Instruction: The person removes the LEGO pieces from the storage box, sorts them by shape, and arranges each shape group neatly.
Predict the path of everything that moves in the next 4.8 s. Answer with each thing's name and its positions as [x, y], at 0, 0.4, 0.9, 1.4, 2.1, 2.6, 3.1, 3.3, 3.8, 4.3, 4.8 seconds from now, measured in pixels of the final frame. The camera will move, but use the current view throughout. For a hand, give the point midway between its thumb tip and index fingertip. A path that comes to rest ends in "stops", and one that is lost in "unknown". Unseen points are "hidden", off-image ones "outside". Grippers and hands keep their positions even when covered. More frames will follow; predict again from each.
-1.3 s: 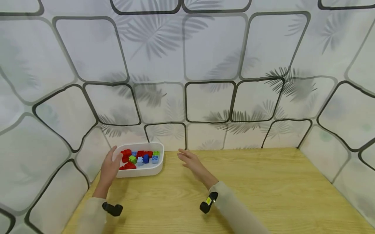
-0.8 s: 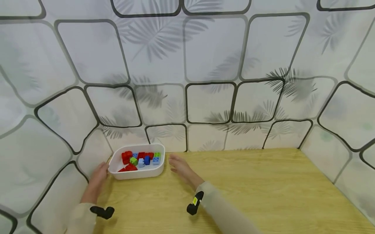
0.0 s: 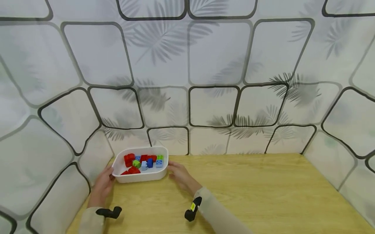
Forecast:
white plastic storage box: [140, 164] [154, 162] [179, 161] [199, 164] [204, 167] stops
dark blue square LEGO brick: [150, 163] [150, 163] [150, 163] [150, 163] [150, 163] [150, 163] [150, 163] [150, 163] [150, 163] [204, 161] [205, 161]
left hand: [115, 164] [128, 164] [153, 163] [172, 166] [177, 168] stops
right hand: [166, 164] [180, 160] [206, 160] [226, 166] [231, 169] [231, 170] [231, 169] [231, 165] [213, 158] [207, 165] [208, 168]

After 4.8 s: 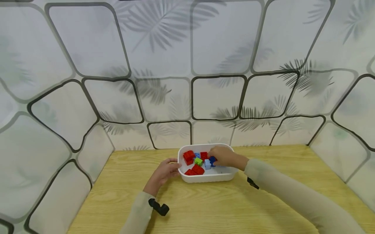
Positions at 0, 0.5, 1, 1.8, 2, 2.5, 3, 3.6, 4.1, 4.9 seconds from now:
dark blue square LEGO brick: [213, 161] [214, 163] [214, 161] [200, 174] [197, 180] [194, 195] [194, 195] [186, 194] stops
right hand: [212, 162] [215, 163] [213, 163] [200, 175] [196, 181] [193, 195] [194, 195] [187, 195] [185, 195] [193, 175]

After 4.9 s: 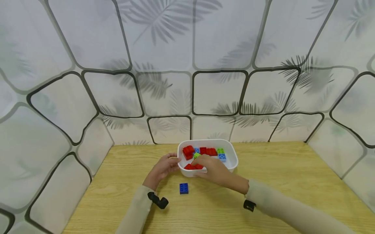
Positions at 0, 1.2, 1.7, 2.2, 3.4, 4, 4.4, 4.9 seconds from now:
right hand: [193, 170] [208, 159] [208, 160] [207, 160] [207, 160] [207, 160] [207, 157] [206, 156]

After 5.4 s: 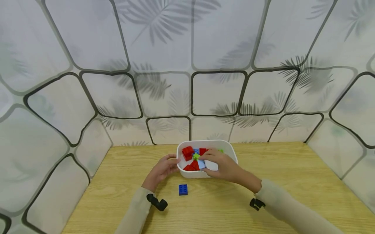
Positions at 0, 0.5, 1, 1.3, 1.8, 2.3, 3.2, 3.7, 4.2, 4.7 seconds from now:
light blue square LEGO brick: [202, 164] [200, 184] [201, 190] [198, 189] stops
right hand: [201, 165] [198, 185] [198, 191] [195, 190] [192, 189] [193, 189] [192, 189] [191, 188] [199, 170] [218, 149]

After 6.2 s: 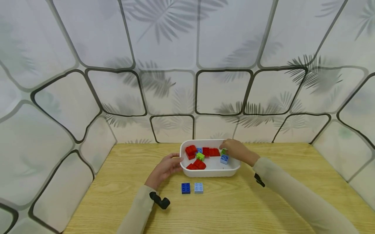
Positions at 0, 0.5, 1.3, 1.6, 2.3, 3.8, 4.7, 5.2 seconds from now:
lime green square LEGO brick: [224, 152] [224, 153] [224, 153] [224, 153] [224, 149] [211, 176] [210, 186] [211, 187]
right hand: [222, 151] [222, 151] [222, 152] [222, 153] [222, 149] [211, 177] [211, 186] [211, 188]

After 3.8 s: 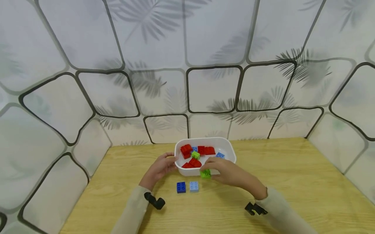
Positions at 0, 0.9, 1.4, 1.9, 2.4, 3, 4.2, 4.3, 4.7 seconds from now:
lime green square LEGO brick: [206, 174] [206, 184] stops
right hand: [205, 175] [206, 185] [206, 186] [207, 186] [206, 186] [212, 165] [216, 158] stops

